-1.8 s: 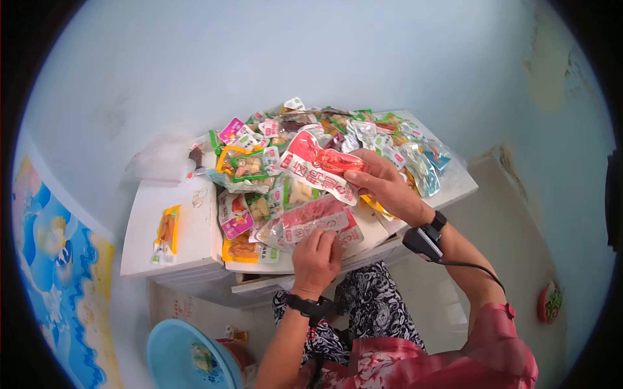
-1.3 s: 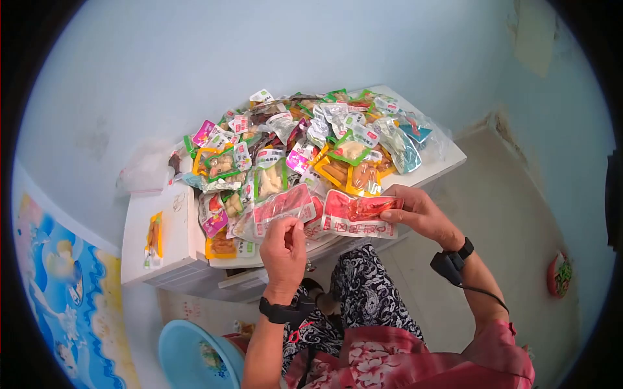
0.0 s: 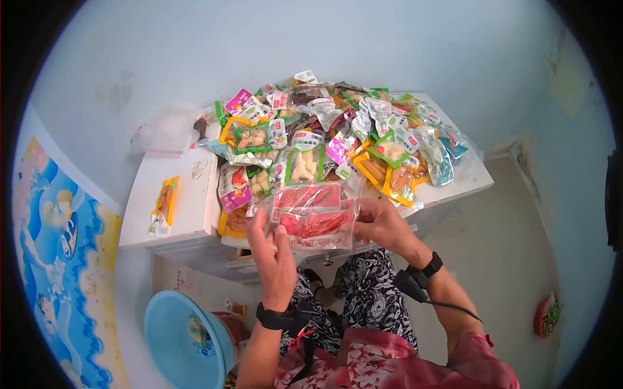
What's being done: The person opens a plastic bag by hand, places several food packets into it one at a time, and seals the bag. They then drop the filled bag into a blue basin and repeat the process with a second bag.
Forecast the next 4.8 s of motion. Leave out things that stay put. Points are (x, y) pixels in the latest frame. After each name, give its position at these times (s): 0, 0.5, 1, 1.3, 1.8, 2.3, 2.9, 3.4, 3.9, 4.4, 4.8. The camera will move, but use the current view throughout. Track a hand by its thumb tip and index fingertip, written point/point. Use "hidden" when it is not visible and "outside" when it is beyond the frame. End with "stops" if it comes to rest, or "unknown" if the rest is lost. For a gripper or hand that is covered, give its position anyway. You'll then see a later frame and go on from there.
red snack packet: (315, 229) (316, 226) (317, 226) (310, 221) (304, 196) hidden hidden hidden hidden hidden hidden
clear zip bag with red packets: (310, 214) (313, 214) (313, 211) (298, 208) (302, 204) (321, 224) (330, 229) (319, 220) (309, 212) (312, 210) (320, 196)
left hand: (280, 227)/(264, 210) (299, 224)/(286, 213) (299, 232)/(285, 223) (306, 240)/(290, 229) (298, 237)/(254, 208) (321, 237)/(302, 197) (332, 237)/(312, 214) (319, 240)/(308, 219) (313, 234)/(298, 202) (289, 202)/(288, 192) (273, 170)/(281, 167)
right hand: (344, 227)/(340, 218) (365, 211)/(373, 195) (336, 225)/(353, 191) (320, 218)/(325, 182) (323, 210)/(299, 166) (340, 234)/(354, 163) (332, 244)/(342, 193) (329, 239)/(337, 195) (327, 236)/(329, 192) (339, 189)/(333, 186) (348, 150)/(343, 151)

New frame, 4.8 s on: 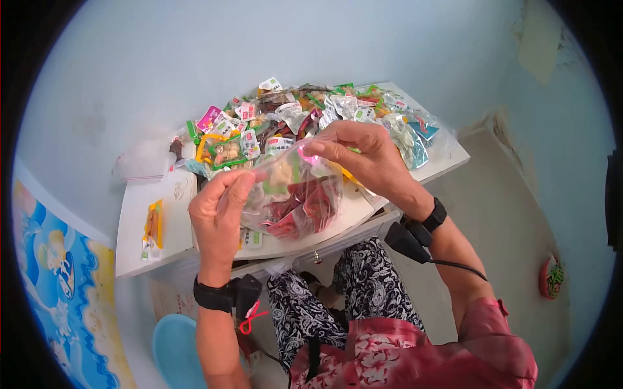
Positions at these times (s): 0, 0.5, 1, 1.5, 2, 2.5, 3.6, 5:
clear zip bag with red packets: (294, 194) (304, 187) (304, 192) (297, 194) (298, 193) (296, 192) (306, 216) (267, 278)
left hand: (247, 177)/(254, 174) (295, 223)/(232, 153) (292, 211)/(282, 193) (275, 201)/(272, 185) (248, 186)/(251, 185) (236, 185)/(242, 183) (260, 222)/(272, 207) (267, 297)/(248, 283)
right hand: (312, 147)/(310, 149) (327, 131)/(319, 137) (333, 177)/(324, 172) (326, 180)/(318, 174) (338, 144)/(330, 142) (342, 139)/(338, 142) (358, 198)/(340, 193) (267, 269)/(283, 266)

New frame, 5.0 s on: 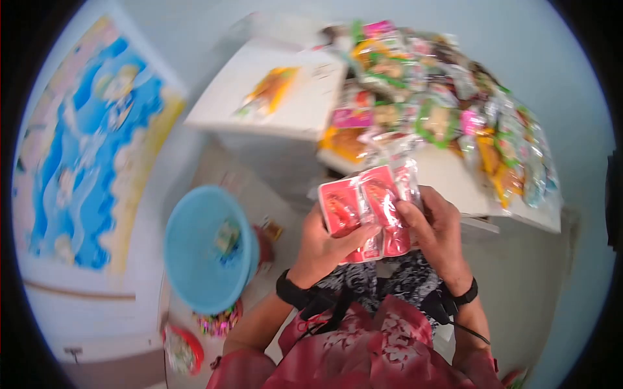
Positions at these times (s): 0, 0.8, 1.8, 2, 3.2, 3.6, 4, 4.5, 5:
clear zip bag with red packets: (370, 209) (208, 247) (242, 256) stops
stack of clear plastic bags: (391, 206) (391, 206) (391, 206) (391, 206) (391, 206) (391, 206) (389, 204) (382, 199) (378, 196)
left hand: (372, 231)/(358, 204) (201, 250)/(199, 246) (231, 255)/(240, 267) (232, 259)/(239, 273) (338, 188)/(340, 186) (377, 220)/(373, 203) (377, 208)/(383, 199) (378, 214)/(383, 207) (370, 210)/(371, 210)
right hand: (399, 204)/(408, 211) (316, 241)/(309, 236) (330, 250)/(328, 244) (334, 253)/(331, 247) (421, 219)/(419, 214) (427, 263)/(427, 256) (419, 266)/(420, 259) (413, 266)/(413, 259) (407, 264)/(407, 256)

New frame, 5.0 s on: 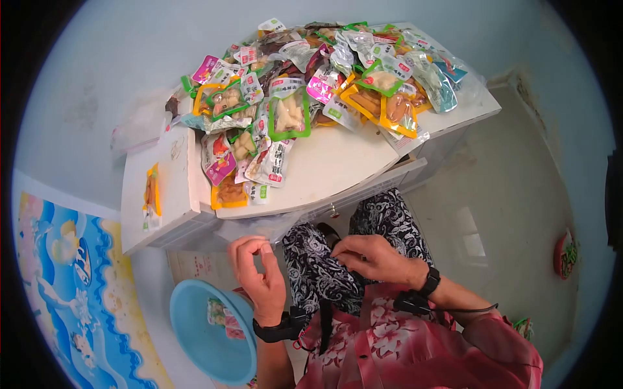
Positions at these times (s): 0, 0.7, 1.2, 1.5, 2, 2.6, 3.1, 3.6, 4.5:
stack of clear plastic bags: (261, 230) (287, 242) (281, 246) (275, 245) (269, 247) (268, 246) (271, 242) (263, 244) (271, 225)
left hand: (263, 245)/(263, 245) (276, 280)/(269, 277) (301, 273)/(300, 269) (283, 259)/(282, 260) (279, 261)/(274, 257) (280, 262)/(277, 262) (277, 258)/(278, 259) (270, 265)/(268, 259) (229, 289)/(228, 297)
right hand: (341, 261)/(337, 254) (315, 247)/(320, 262) (308, 249)/(314, 275) (313, 257)/(319, 248) (298, 255)/(301, 240) (302, 245)/(302, 245) (290, 276)/(283, 253) (280, 271)/(279, 262) (294, 209)/(298, 211)

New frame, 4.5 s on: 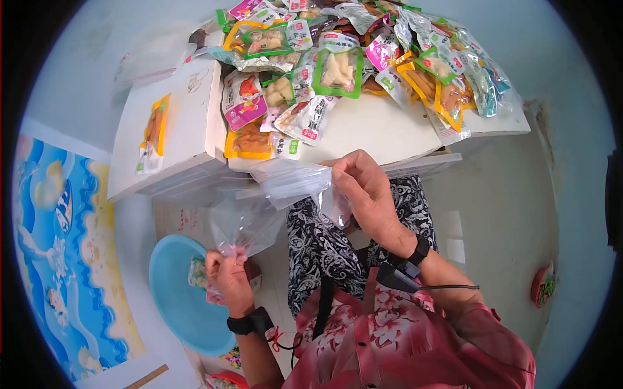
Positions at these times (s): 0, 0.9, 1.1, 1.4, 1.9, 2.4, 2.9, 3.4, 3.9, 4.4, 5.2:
empty clear zip bag: (245, 222) (237, 310) (251, 288) (326, 229) (361, 196) (348, 215) (340, 222) (344, 222) (340, 222) (341, 223) (333, 199)
stack of clear plastic bags: (304, 187) (258, 205) (274, 196) stops
left hand: (229, 254)/(225, 263) (178, 278)/(180, 284) (189, 254)/(190, 260) (236, 239)/(229, 237) (377, 246)/(378, 231) (362, 252)/(348, 225) (346, 245)/(340, 228) (342, 242)/(343, 228) (345, 241)/(345, 231) (348, 238)/(346, 229) (360, 233)/(359, 220)
right hand: (334, 173)/(336, 177) (291, 229)/(280, 211) (321, 275)/(301, 277) (375, 223)/(372, 224) (383, 206)/(389, 194) (378, 238)/(368, 211) (368, 239)/(363, 213) (377, 235)/(368, 212) (370, 236)/(363, 210) (371, 239)/(363, 214) (369, 225)/(366, 216)

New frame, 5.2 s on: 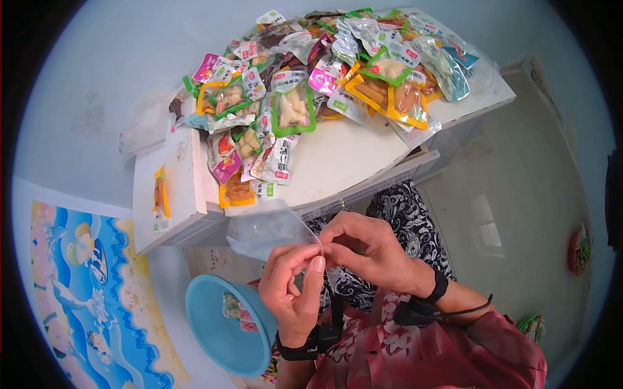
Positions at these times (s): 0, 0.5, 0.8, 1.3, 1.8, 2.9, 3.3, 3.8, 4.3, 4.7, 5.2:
empty clear zip bag: (288, 235) (298, 242) (297, 241) (295, 241) (295, 243) (276, 225) (295, 242) (269, 261) (260, 262) (253, 269) (257, 268)
left hand: (317, 260)/(313, 249) (314, 257)/(310, 248) (308, 254)/(308, 248) (307, 253)/(307, 249) (307, 254)/(310, 248) (311, 254)/(308, 251) (275, 280)/(276, 280) (304, 293)/(285, 270) (237, 292)/(229, 290) (237, 303)/(228, 297) (239, 295)/(233, 292)
right hand: (325, 251)/(322, 244) (328, 250)/(323, 242) (327, 247)/(322, 240) (326, 247)/(321, 240) (327, 248)/(321, 242) (322, 250)/(324, 241) (333, 236)/(337, 231) (299, 289)/(299, 279) (309, 259)/(313, 254) (289, 237)/(287, 234) (279, 191)/(251, 176)

